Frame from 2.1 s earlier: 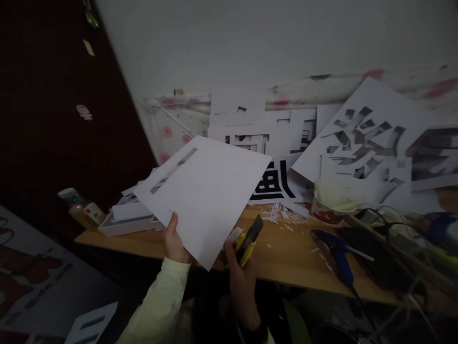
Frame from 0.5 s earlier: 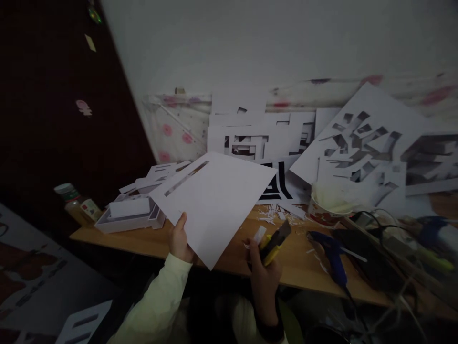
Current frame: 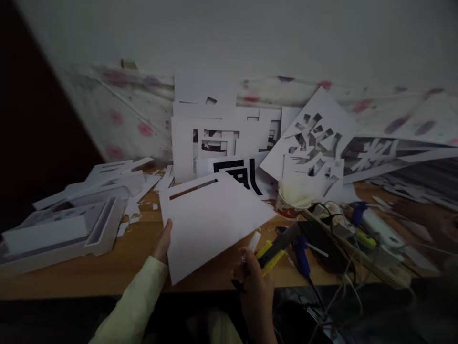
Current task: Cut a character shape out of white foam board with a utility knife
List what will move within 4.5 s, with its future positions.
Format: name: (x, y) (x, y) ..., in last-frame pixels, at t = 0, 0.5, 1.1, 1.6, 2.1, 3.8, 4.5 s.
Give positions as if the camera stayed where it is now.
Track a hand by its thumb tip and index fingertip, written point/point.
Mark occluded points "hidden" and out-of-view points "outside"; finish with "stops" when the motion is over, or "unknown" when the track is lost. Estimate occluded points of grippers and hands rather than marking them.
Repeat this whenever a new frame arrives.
white foam board sheet with a narrow slot: (211, 222) (204, 231) (204, 219) stops
yellow and black utility knife: (276, 251) (253, 232) (244, 232) (241, 233) (250, 238) (243, 237) (276, 245)
small white foam piece: (254, 242) (236, 226) (229, 226) (230, 229) (236, 229) hidden hidden
left hand: (173, 219)/(180, 221) (179, 223)/(172, 213) (222, 239)/(228, 228) (222, 230)/(223, 233) (235, 233)/(240, 240) (238, 240)/(240, 253) (190, 203)/(188, 210)
right hand: (247, 247)/(241, 260) (232, 231)/(228, 239) (226, 230)/(226, 246) (226, 229)/(223, 246) (232, 232)/(231, 244) (233, 240)/(244, 230) (268, 230)/(262, 234)

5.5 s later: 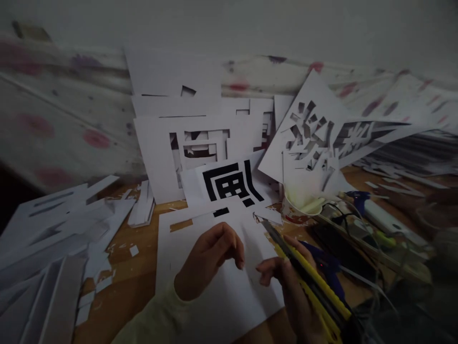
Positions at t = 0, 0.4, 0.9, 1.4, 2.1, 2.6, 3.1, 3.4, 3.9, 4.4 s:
yellow and black utility knife: (309, 279) (300, 295) (308, 307) (305, 309) (276, 282) (276, 281) (275, 281) (273, 282) (268, 289) (269, 292)
left hand: (236, 229)/(231, 251) (247, 245)/(239, 263) (248, 249)/(239, 267) (247, 248)/(238, 269) (187, 210)/(188, 218) (158, 207)/(155, 210) (172, 208)/(171, 212) (180, 211)/(179, 215) (218, 212)/(219, 227) (243, 217)/(241, 234)
right hand: (284, 258)/(285, 240) (248, 264)/(282, 245) (253, 261)/(284, 243) (251, 256)/(281, 245) (257, 267)/(265, 252) (255, 265)/(265, 250) (258, 263)/(265, 250) (263, 269)/(263, 252) (270, 282)/(257, 259) (269, 279)/(257, 258)

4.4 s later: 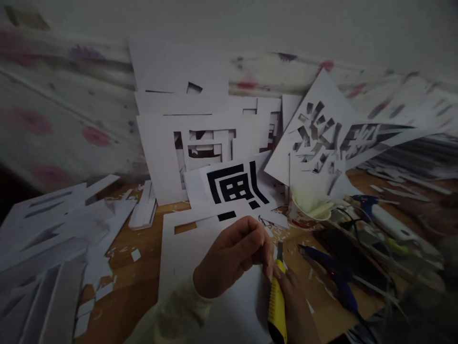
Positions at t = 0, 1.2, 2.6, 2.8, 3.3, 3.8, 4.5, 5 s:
yellow and black utility knife: (277, 301) (320, 308) (305, 257) (307, 255) (307, 257) (319, 264) (317, 265) (322, 266)
left hand: (262, 228)/(259, 247) (267, 237)/(265, 259) (269, 238)/(271, 250) (268, 236)/(270, 252) (269, 236)/(271, 248) (268, 240)/(271, 253) (269, 243)/(273, 260) (270, 244)/(273, 262)
right hand: (277, 287)/(264, 264) (291, 282)/(288, 251) (272, 244)/(273, 277) (271, 245)/(274, 276) (272, 244)/(272, 279) (266, 249)/(264, 275) (265, 253)/(264, 275) (269, 254)/(265, 276)

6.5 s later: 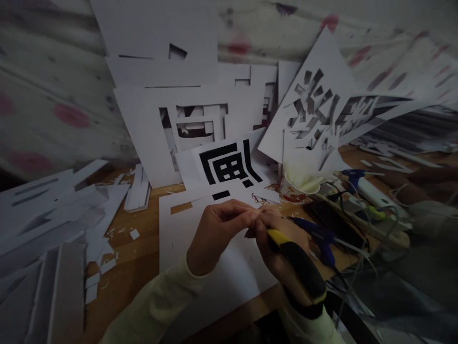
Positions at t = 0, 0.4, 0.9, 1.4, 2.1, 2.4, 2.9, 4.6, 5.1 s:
yellow and black utility knife: (290, 256) (286, 258) (284, 258) (292, 258) (292, 254) (284, 256) (297, 256) (293, 243) (279, 230)
left hand: (261, 211)/(260, 229) (260, 212)/(261, 229) (261, 213)/(260, 228) (257, 210)/(261, 222) (259, 213)/(261, 224) (261, 213)/(261, 227) (262, 211)/(266, 220) (234, 186)/(230, 193) (236, 183)/(230, 183)
right hand: (253, 221)/(251, 238) (256, 223)/(251, 238) (255, 223)/(250, 236) (256, 221)/(248, 233) (255, 221)/(251, 232) (257, 220)/(251, 234) (261, 220)/(254, 232) (279, 233)/(274, 221) unknown

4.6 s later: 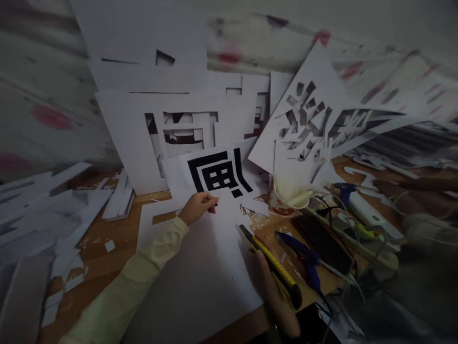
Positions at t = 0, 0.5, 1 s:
yellow and black utility knife: (273, 265) (260, 248) (249, 234)
left hand: (218, 197)/(214, 205) (223, 192)/(217, 192) (232, 189)/(224, 188)

